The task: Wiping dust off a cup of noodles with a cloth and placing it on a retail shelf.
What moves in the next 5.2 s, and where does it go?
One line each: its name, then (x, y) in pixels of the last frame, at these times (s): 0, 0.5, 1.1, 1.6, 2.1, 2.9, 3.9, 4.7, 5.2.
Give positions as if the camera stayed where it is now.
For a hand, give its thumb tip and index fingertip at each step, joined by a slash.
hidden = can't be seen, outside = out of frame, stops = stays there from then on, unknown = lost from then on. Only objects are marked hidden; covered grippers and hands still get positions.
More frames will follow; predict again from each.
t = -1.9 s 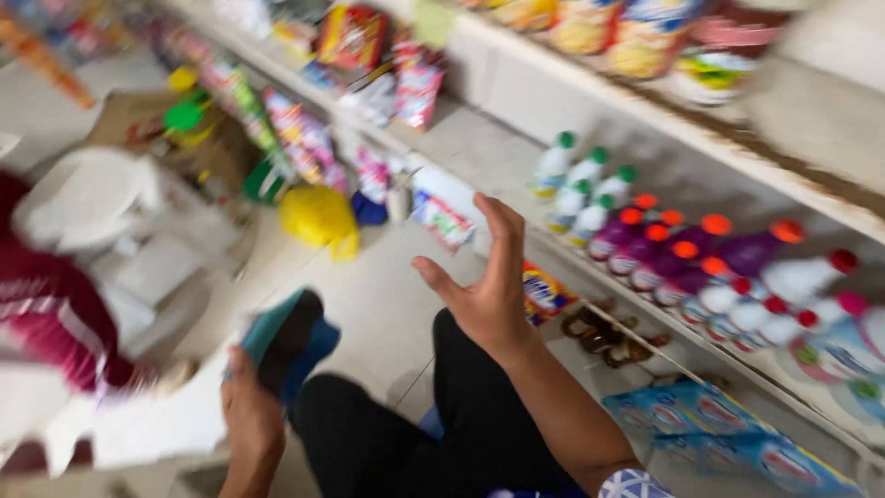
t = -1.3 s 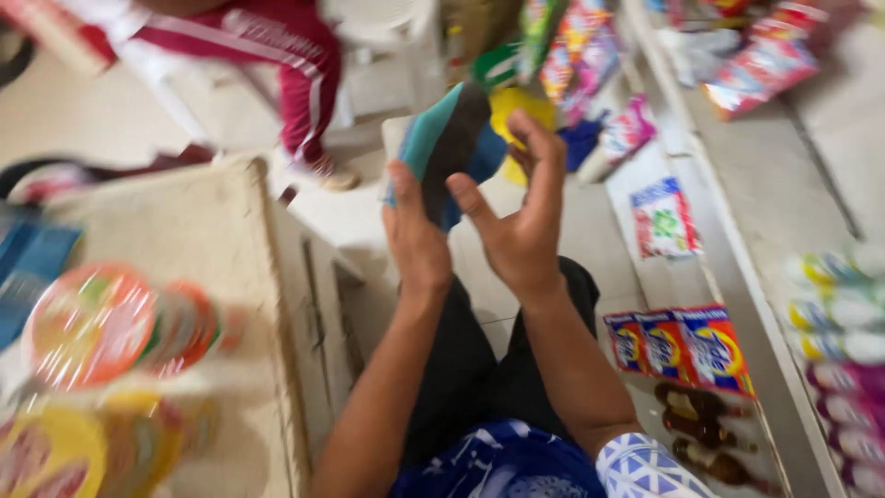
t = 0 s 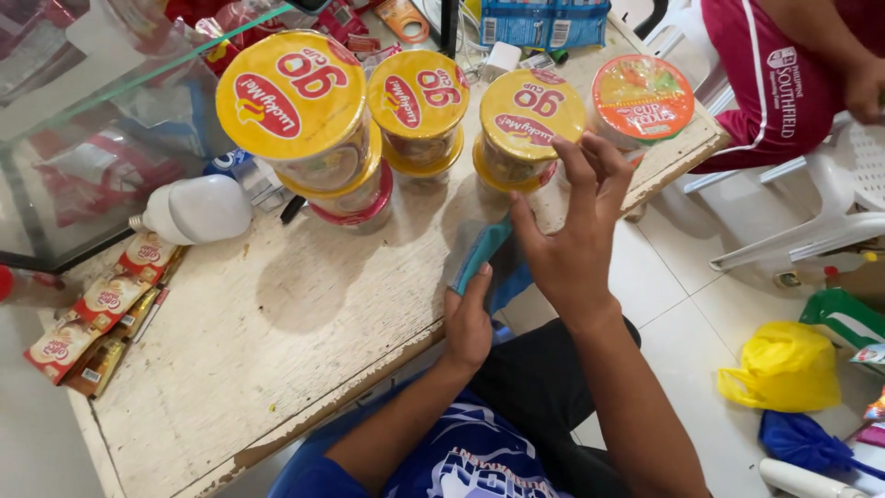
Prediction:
blue and grey cloth: (487, 260) (447, 262) (451, 261) (453, 270) (460, 272) (484, 269) outside (842, 465) (848, 444)
yellow Lucky Me noodle cup: (418, 107) (418, 107) (438, 108) (443, 125) (446, 129) (532, 175) outside outside outside
left hand: (488, 266)/(496, 265) (456, 268)/(468, 261) (465, 271)/(483, 262) (465, 274)/(480, 259) (466, 272)/(484, 256) (458, 264)/(468, 257) outside outside/(827, 467) (874, 443)/(822, 470)
right hand: (512, 188)/(557, 136) (426, 172)/(429, 127) (423, 171)/(444, 137) (413, 178)/(456, 142) (412, 175)/(460, 151) (487, 236)/(560, 206) outside outside outside

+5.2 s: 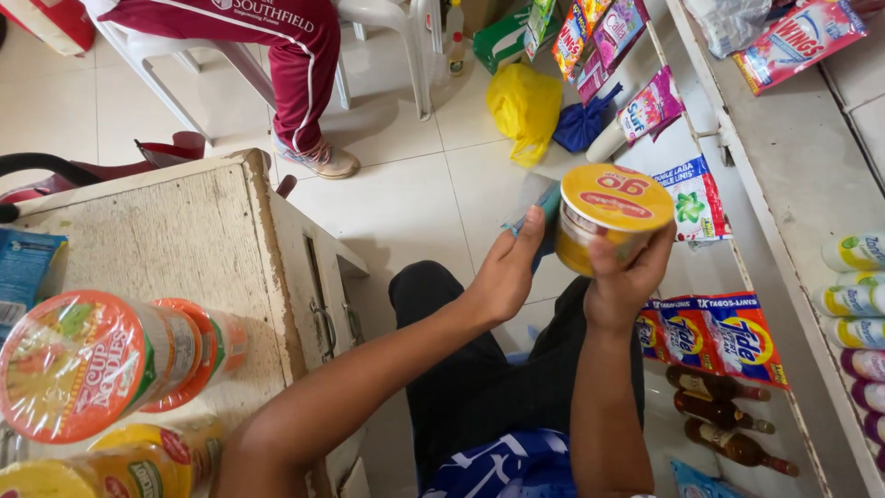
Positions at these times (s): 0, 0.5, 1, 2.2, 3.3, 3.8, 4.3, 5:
blue and grey cloth: (541, 214) (532, 207) (536, 203) (534, 208) (536, 204) (551, 226) (527, 208) (521, 208)
yellow Lucky Me noodle cup: (611, 217) (603, 232) (605, 233) (599, 238) (596, 234) (626, 231) (585, 236) (579, 231)
left hand: (537, 210)/(563, 231) (540, 200)/(556, 261) (535, 195)/(561, 218) (531, 192)/(553, 214) (560, 191)/(568, 215) (559, 236)/(571, 276) (543, 199)/(560, 213) (536, 197)/(549, 212)
right hand: (595, 238)/(664, 199) (596, 247)/(649, 211) (613, 254)/(649, 212) (607, 264)/(637, 218) (555, 256)/(644, 228) (569, 234)/(682, 225) (562, 265)/(633, 230) (605, 256)/(624, 219)

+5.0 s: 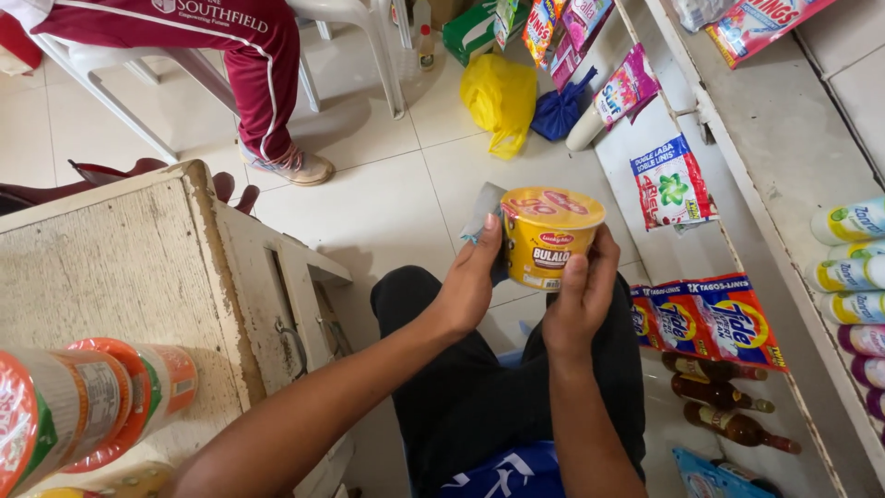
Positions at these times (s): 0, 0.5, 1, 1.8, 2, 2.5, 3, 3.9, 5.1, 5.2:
blue and grey cloth: (487, 219) (498, 224) (498, 224) (488, 218) (489, 219) (497, 223) (514, 236) (492, 227) stops
yellow Lucky Me noodle cup: (550, 237) (564, 234) (564, 253) (552, 243) (556, 244) (563, 248) (595, 249) (557, 251) (563, 237) (566, 237)
left hand: (499, 209)/(518, 218) (511, 225)/(524, 233) (516, 209)/(534, 233) (507, 209)/(526, 222) (518, 202)/(530, 219) (493, 201)/(519, 220) (488, 214)/(516, 235) (515, 206)/(540, 225) (516, 211)/(531, 232) (510, 212)/(527, 231)
right hand: (578, 262)/(595, 220) (529, 255)/(626, 222) (580, 284)/(615, 235) (588, 265)/(605, 230) (517, 273)/(609, 230) (551, 281)/(610, 235) (599, 277)/(629, 227) (558, 285)/(601, 238) (522, 265)/(604, 224) (525, 264)/(606, 224)

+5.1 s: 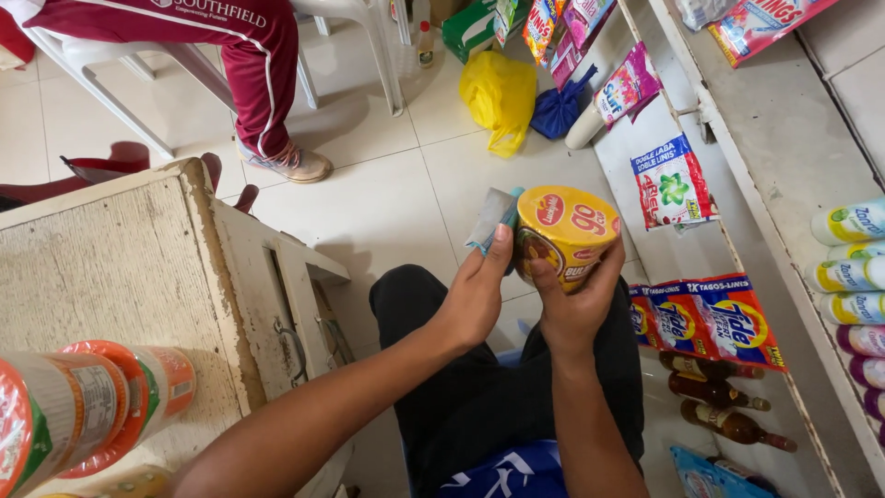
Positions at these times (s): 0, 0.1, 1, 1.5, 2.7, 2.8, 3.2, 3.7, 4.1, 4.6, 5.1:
yellow Lucky Me noodle cup: (566, 235) (569, 236) (567, 239) (567, 241) (583, 237) (573, 242) (591, 242) (556, 242) (561, 239) (563, 242) (593, 236)
left hand: (520, 209)/(534, 230) (514, 210)/(530, 229) (507, 212)/(528, 223) (514, 204)/(540, 248) (506, 214)/(527, 239) (495, 216)/(533, 236) (491, 198)/(499, 232) (491, 199)/(524, 225) (492, 209)/(516, 231) (510, 217)/(532, 233) (498, 216)/(522, 247)
right hand: (524, 264)/(607, 223) (527, 262)/(609, 223) (540, 272)/(607, 225) (538, 272)/(604, 225) (547, 270)/(624, 229) (540, 277)/(621, 230) (584, 275)/(629, 231) (555, 260)/(602, 222) (517, 264)/(618, 217) (521, 269)/(623, 220) (553, 255)/(651, 223)

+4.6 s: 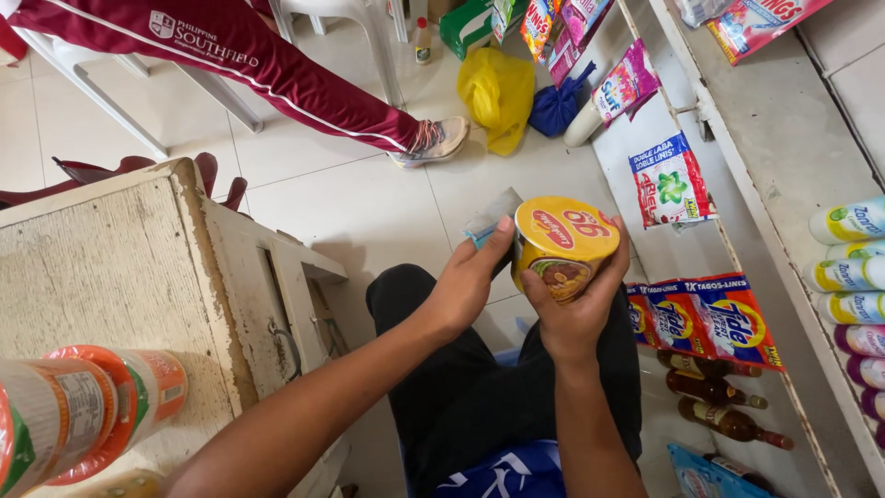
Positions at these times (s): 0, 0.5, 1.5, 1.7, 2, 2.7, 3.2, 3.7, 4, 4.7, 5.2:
blue and grey cloth: (495, 221) (509, 229) (471, 216) (472, 213) (506, 226) (511, 226) (496, 222) (502, 226) (493, 220) (502, 207) (508, 221)
yellow Lucky Me noodle cup: (563, 245) (594, 238) (528, 228) (537, 220) (583, 230) (588, 238) (555, 249) (574, 238) (562, 250) (546, 256) (560, 250)
left hand: (510, 220)/(531, 236) (497, 219)/(522, 249) (466, 195)/(504, 216) (473, 196)/(509, 212) (496, 204)/(517, 225) (494, 215)/(513, 237) (505, 204)/(527, 230) (489, 216)/(512, 239) (486, 199)/(501, 233) (503, 214)/(520, 242) (495, 206)/(521, 247)
right hand: (520, 272)/(624, 223) (553, 257)/(652, 225) (533, 255)/(575, 204) (546, 246)/(594, 204) (538, 247)/(636, 216) (531, 264)/(641, 238) (513, 291)/(599, 241) (524, 268)/(624, 230) (507, 301)/(604, 246) (527, 306)/(594, 231) (533, 287)/(595, 226)

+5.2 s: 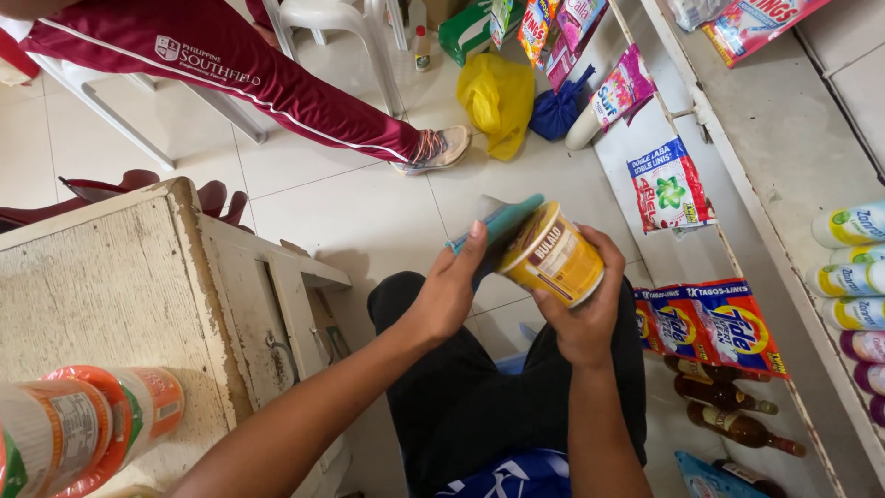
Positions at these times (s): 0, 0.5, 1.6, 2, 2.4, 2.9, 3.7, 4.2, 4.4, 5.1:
blue and grey cloth: (499, 228) (503, 225) (465, 256) (471, 263) (473, 239) (495, 250) (503, 256) (511, 263) (512, 285) (506, 273)
yellow Lucky Me noodle cup: (553, 256) (534, 258) (557, 258) (563, 262) (584, 264) (583, 251) (609, 263) (604, 270) (597, 268) (596, 284)
left hand: (485, 214)/(513, 254) (489, 222)/(510, 257) (449, 246)/(457, 226) (447, 240)/(463, 236) (465, 229)/(474, 220) (501, 252)/(497, 246) (501, 243)/(501, 252) (501, 302)/(509, 300) (515, 307)/(504, 294) (518, 249)/(534, 272)
right hand: (526, 293)/(587, 232) (512, 288)/(564, 232) (530, 305)/(593, 236) (544, 307)/(612, 239) (587, 310)/(631, 244) (604, 288)/(619, 240) (557, 305)/(640, 261) (549, 312)/(630, 270) (547, 309)/(622, 268) (539, 330)/(633, 284)

